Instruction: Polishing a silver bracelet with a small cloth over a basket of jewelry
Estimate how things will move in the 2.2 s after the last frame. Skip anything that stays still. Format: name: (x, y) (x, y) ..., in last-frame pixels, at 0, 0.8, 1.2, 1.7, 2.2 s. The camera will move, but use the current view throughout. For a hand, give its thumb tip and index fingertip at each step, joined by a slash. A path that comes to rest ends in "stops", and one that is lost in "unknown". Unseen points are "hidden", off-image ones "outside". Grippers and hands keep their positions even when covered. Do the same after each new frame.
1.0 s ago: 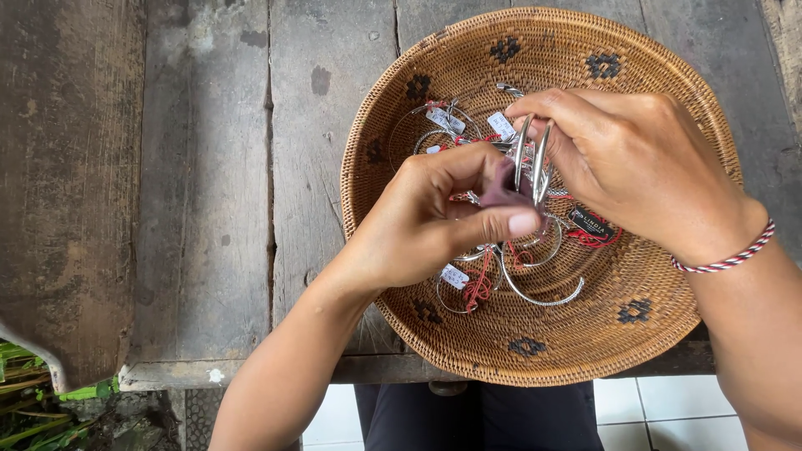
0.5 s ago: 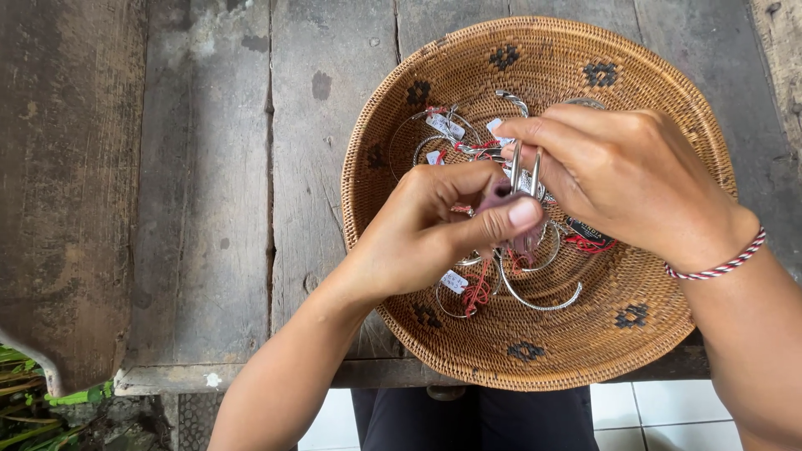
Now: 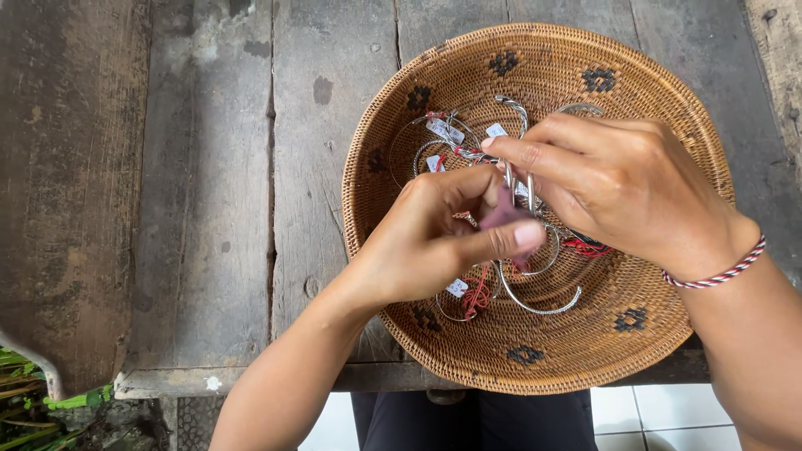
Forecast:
silver double-band bracelet: (520, 188) (531, 184) (532, 178) (534, 184) (536, 184)
left hand: (537, 231)/(484, 236) (540, 232)/(482, 234) (533, 240)/(505, 229) (535, 220)/(476, 226) (540, 234)/(478, 229)
right hand: (536, 163)/(492, 147) (536, 157)/(502, 136) (529, 143)/(508, 129) (534, 163)/(498, 137) (523, 160)/(504, 139)

